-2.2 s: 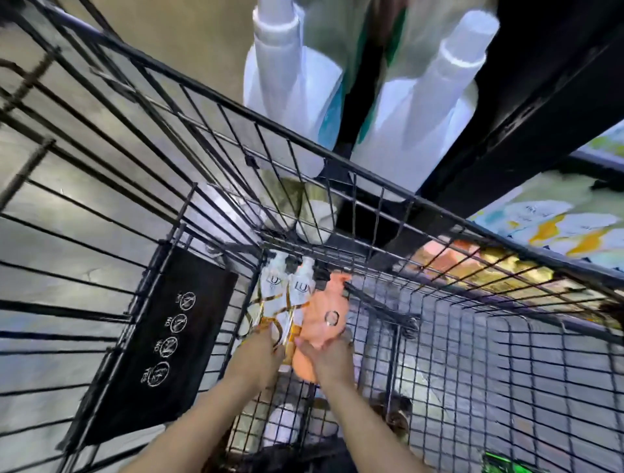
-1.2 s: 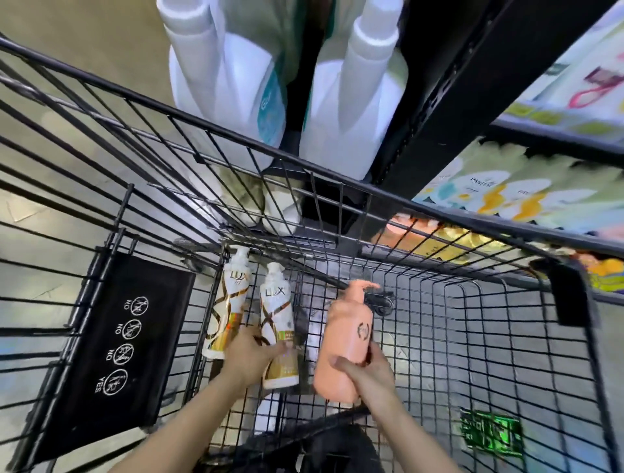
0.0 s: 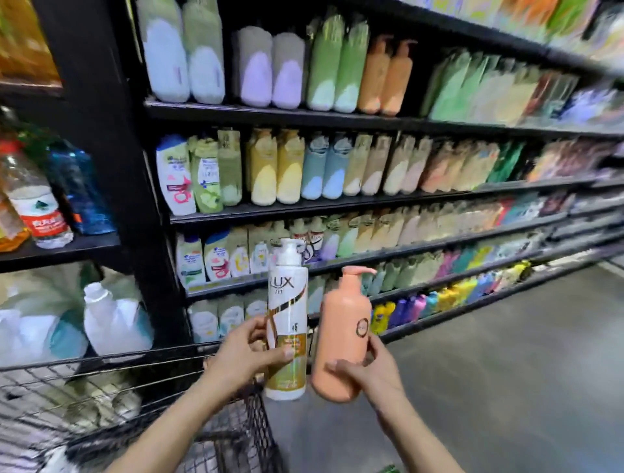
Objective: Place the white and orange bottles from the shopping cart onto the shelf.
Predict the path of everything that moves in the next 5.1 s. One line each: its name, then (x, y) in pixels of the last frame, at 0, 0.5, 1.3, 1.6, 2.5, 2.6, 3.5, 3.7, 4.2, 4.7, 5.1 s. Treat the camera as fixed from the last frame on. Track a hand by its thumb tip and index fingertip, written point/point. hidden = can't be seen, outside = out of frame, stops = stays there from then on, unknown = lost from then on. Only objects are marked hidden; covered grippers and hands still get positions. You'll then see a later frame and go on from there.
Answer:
orange pump bottle: (343, 336) (446, 284) (449, 143) (430, 101) (404, 81) stops
white LUX pump bottle: (287, 322) (392, 270) (419, 127) (409, 104) (406, 99) (405, 99) (438, 79) (444, 77) (440, 79) (426, 79) (420, 77)
left hand: (298, 359)/(283, 333) (404, 297)/(383, 275) (422, 147)/(407, 139) (413, 125)/(398, 117) (408, 118)/(392, 112) (405, 119)/(391, 112) (430, 104)/(424, 92) (437, 102)/(429, 89) (432, 105)/(421, 94) (415, 120)/(402, 114) (400, 128)/(388, 125)
right hand: (330, 375)/(345, 338) (435, 313)/(439, 282) (438, 157)/(444, 146) (418, 117)/(426, 108) (391, 95)/(410, 83) (389, 95)/(407, 85) (432, 85)/(424, 84) (436, 84)/(431, 81) (427, 87)/(429, 81) (414, 85)/(417, 83) (407, 85)/(412, 79)

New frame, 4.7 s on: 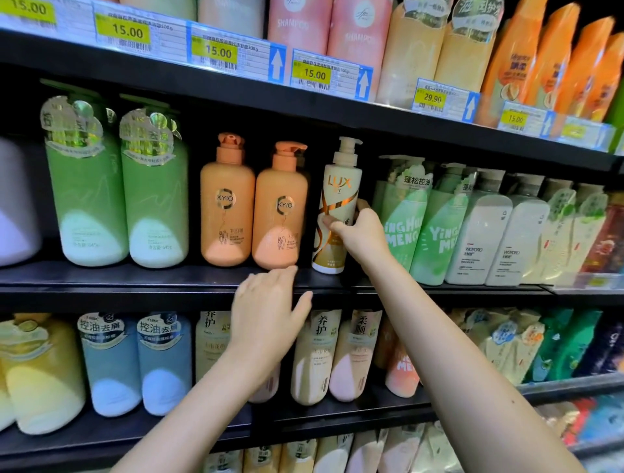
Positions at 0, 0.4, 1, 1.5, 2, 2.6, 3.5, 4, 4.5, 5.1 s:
white LUX pump bottle: (336, 209) (331, 204) (318, 209) stops
left hand: (301, 292)/(287, 272) (267, 307)/(258, 291) (102, 461)/(105, 397) unknown
right hand: (323, 216)/(341, 210) (317, 213)/(337, 202) (192, 364)/(213, 309) unknown

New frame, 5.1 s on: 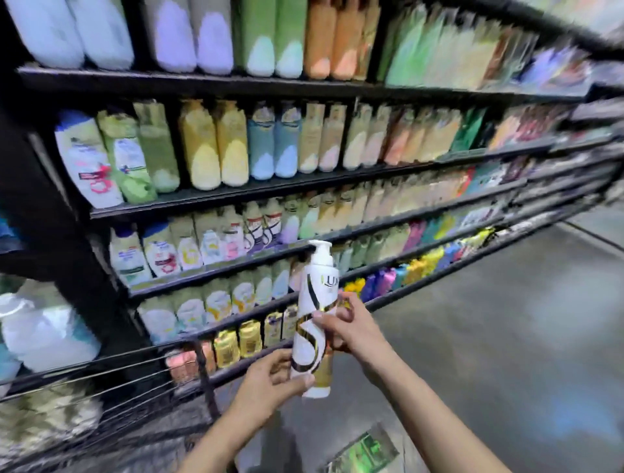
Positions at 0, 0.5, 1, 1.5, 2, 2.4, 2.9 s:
white LUX pump bottle: (316, 321) (398, 196) (404, 94) (389, 48) (375, 40) (369, 39) (365, 39)
left hand: (316, 389)/(305, 365) (399, 232)/(390, 221) (376, 115)/(367, 96) (352, 101)/(341, 78) (356, 99)/(336, 90) (359, 91)/(338, 84) (357, 94)/(338, 86)
right hand: (311, 320)/(324, 303) (397, 185)/(407, 176) (402, 90)/(412, 79) (390, 42)/(397, 34) (375, 39)/(380, 34) (367, 39)/(372, 36) (364, 43)/(367, 42)

